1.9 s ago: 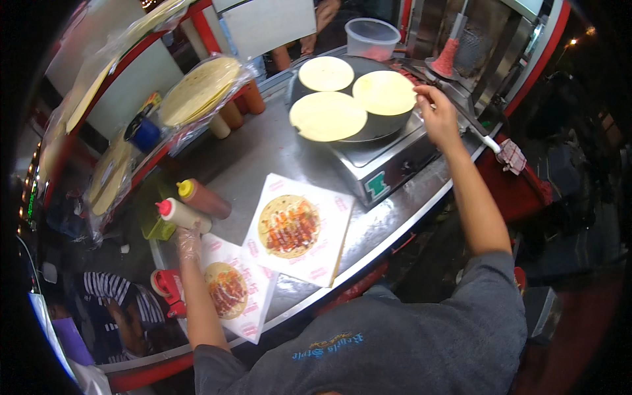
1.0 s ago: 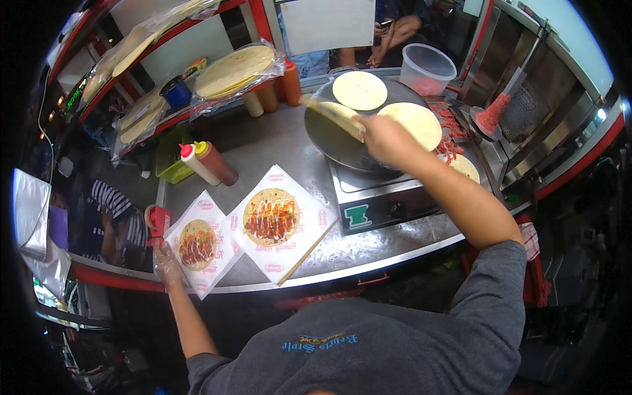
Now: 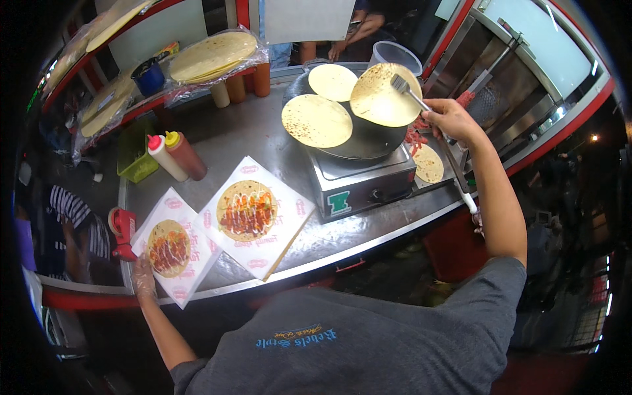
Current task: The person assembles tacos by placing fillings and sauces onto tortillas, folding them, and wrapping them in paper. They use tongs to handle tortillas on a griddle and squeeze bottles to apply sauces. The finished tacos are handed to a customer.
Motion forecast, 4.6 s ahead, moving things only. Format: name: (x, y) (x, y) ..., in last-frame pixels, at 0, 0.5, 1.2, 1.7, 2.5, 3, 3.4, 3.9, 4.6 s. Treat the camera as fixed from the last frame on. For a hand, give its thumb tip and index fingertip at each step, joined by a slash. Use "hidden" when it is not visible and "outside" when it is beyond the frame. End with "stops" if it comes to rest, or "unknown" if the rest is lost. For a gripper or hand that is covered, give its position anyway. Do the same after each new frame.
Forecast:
metal tongs: (412, 94) (353, 67) (427, 143) hidden hidden hidden hidden hidden hidden
medium plain tortilla: (386, 95) (373, 120) stops
small tortilla with meat and sauce: (169, 248) (169, 248) (169, 248) (172, 245) (171, 238) (161, 252) (181, 249) (187, 263) hidden
left hand: (145, 257)/(145, 256) (141, 259)/(140, 256) (156, 257)/(154, 252) (166, 261)/(164, 250) (168, 247)/(164, 244) (178, 259)/(173, 250) (187, 261)/(181, 246) (193, 274)/(193, 258) (186, 251)/(179, 240)
right hand: (422, 116)/(417, 107) (367, 76)/(366, 75) (433, 118)/(437, 114) (182, 205)/(182, 185) (160, 211)/(162, 199) (162, 242)/(162, 232) (182, 201)/(183, 172) (204, 293)/(197, 289) (198, 248)/(196, 243)

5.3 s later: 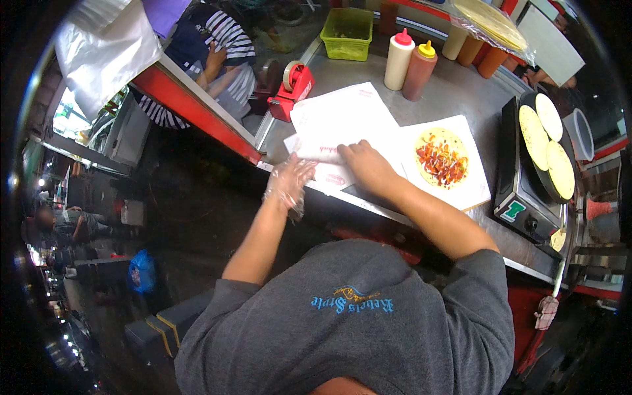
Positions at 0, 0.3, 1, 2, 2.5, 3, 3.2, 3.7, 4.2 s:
white wrapping paper with red print: (333, 154) (328, 164) (344, 143) (332, 121) (336, 123) (334, 120) (335, 106) (349, 125) (355, 128)
left hand: (293, 152)/(304, 154) (322, 180)/(322, 161) (334, 141)/(333, 125) (339, 150)/(337, 129) (335, 147)/(335, 128) (344, 134)/(341, 109) (357, 119)/(351, 97) (346, 159)/(345, 155) (349, 160)/(347, 154)
right hand: (353, 164)/(346, 153) (347, 179)/(344, 158) (369, 127)/(372, 122) (274, 98)/(277, 101) (344, 128)/(358, 141) (334, 152)/(336, 124) (353, 112)/(366, 93) (369, 150)/(379, 145) (271, 113)/(273, 115)

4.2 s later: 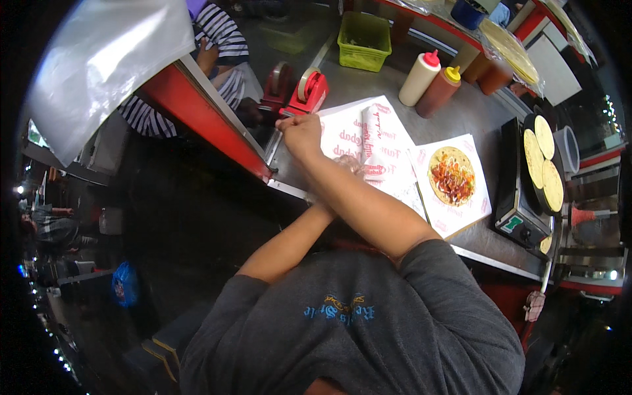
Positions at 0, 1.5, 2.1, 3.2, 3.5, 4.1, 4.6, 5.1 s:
larger tortilla with meat and sauce: (451, 176) (454, 178) (445, 168) (449, 205) (453, 206) (452, 204) hidden hidden
white wrapping paper with red print: (451, 184) (451, 184) (451, 184) (451, 184) (448, 185) (448, 187) (436, 180) (426, 176)
left hand: (359, 175)/(357, 169) (431, 171)/(427, 166) (428, 170)/(422, 163) (434, 211)/(437, 198) (433, 214)/(442, 201) (429, 210)/(439, 199) (441, 178)/(433, 171) (435, 184)/(430, 166)
right hand: (278, 122)/(279, 125) (469, 267)/(465, 265) (450, 132)/(455, 129) (466, 175)/(474, 169) (437, 234)/(436, 224) (445, 219)/(447, 217) (446, 197)/(447, 187) (444, 185)/(441, 182)

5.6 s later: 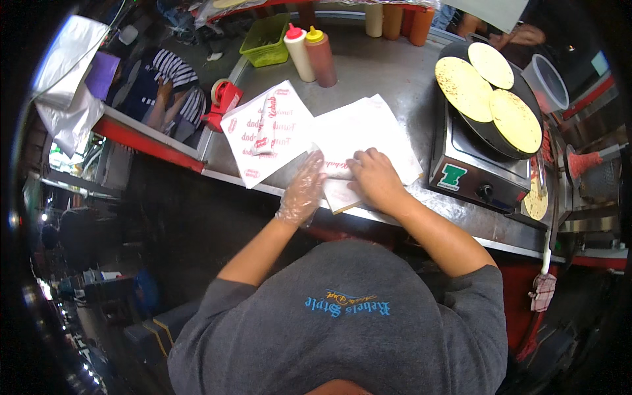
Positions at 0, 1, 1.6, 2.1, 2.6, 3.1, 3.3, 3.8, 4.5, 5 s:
white wrapping paper with red print: (338, 168) (364, 148) (374, 125) (371, 138) (374, 136) (377, 129) (377, 129) (379, 127) (385, 124) (388, 126)
left hand: (326, 176)/(322, 159) (347, 152)/(344, 150) (357, 160)/(357, 151) (342, 177)/(344, 162) (345, 167)/(354, 155) (359, 158)/(363, 141) (358, 159)/(362, 141) (353, 160)/(360, 145) (356, 163)/(361, 147) (362, 163)/(368, 147)
right hand: (356, 178)/(350, 160) (379, 151)/(375, 142) (303, 108)/(299, 98) (212, 122)/(212, 122) (228, 105)/(228, 103) (232, 110)/(227, 105) (233, 110)/(229, 104) (232, 108)/(231, 105) (237, 105)/(239, 103) (219, 104)/(219, 101)

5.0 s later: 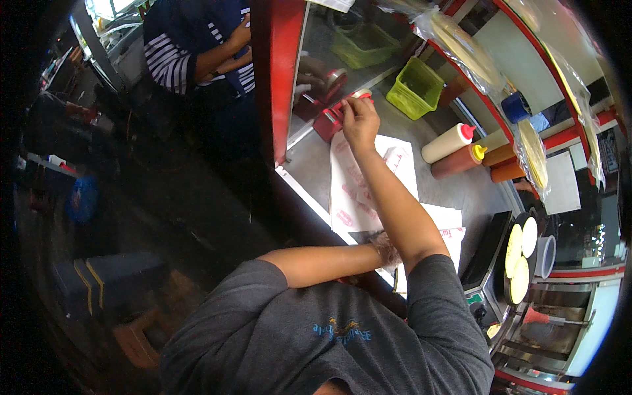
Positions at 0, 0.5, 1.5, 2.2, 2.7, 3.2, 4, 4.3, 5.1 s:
white wrapping paper with red print: (448, 235) (444, 234) (426, 237) (442, 234) (464, 225) (430, 229) (439, 222) (435, 226) (382, 181)
left hand: (414, 250)/(423, 239) (411, 246)/(420, 233) (412, 244)/(422, 232) (443, 252)/(451, 234) (452, 229)/(460, 218) (412, 243)/(410, 238) (415, 242)/(409, 240) (414, 239)/(404, 236) (391, 181)/(401, 153)
right hand: (341, 107)/(343, 104) (319, 141)/(321, 137) (434, 232)/(429, 247) (420, 247)/(431, 228) (462, 236)/(463, 238) (392, 187)/(395, 172) (408, 209)/(407, 203) (430, 234)/(447, 224) (482, 274)/(493, 268)

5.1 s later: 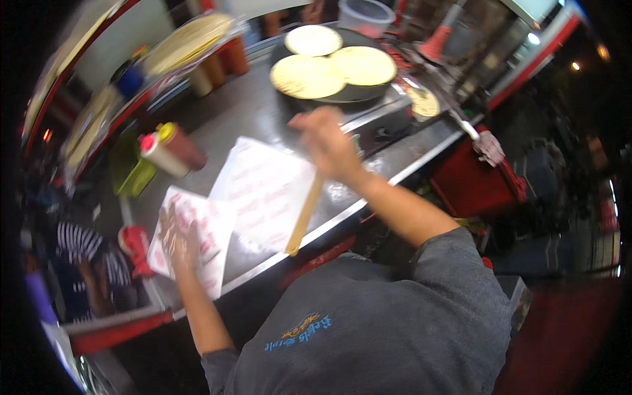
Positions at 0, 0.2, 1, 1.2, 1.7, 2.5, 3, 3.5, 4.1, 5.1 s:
metal tongs: (407, 81) (410, 78) (454, 100) (450, 103) (449, 60) (406, 87) (388, 5) (408, 46) (338, 46) (347, 14)
large plain tortilla: (307, 77) (307, 77) (307, 77) (307, 77) (307, 77) (307, 77) (307, 77) (307, 77) (302, 58) (296, 76)
medium plain tortilla: (363, 66) (363, 66) (363, 66) (363, 66) (363, 66) (363, 66) (364, 30) (369, 54) stops
small pale tortilla: (313, 40) (313, 40) (313, 40) (313, 40) (313, 40) (313, 40) (313, 40) (313, 40) (313, 40) (302, 25)
small toasted tortilla: (423, 102) (423, 102) (423, 102) (426, 98) (436, 53) (252, 195) stops
left hand: (194, 223)/(171, 206) (240, 216)/(228, 200) (252, 207)/(234, 193) (260, 208)/(242, 191) (240, 205)/(233, 192) (249, 204)/(232, 190) (243, 210)/(232, 199) stops
right hand: (310, 139)/(304, 124) (419, 80)/(419, 78) (466, 101)/(472, 105) (464, 103)/(469, 111) (467, 69)/(466, 65) (439, 101)/(426, 80) (419, 5)/outside (424, 65)/(419, 51) (372, 54)/(362, 44) (377, 12)/(367, 2)

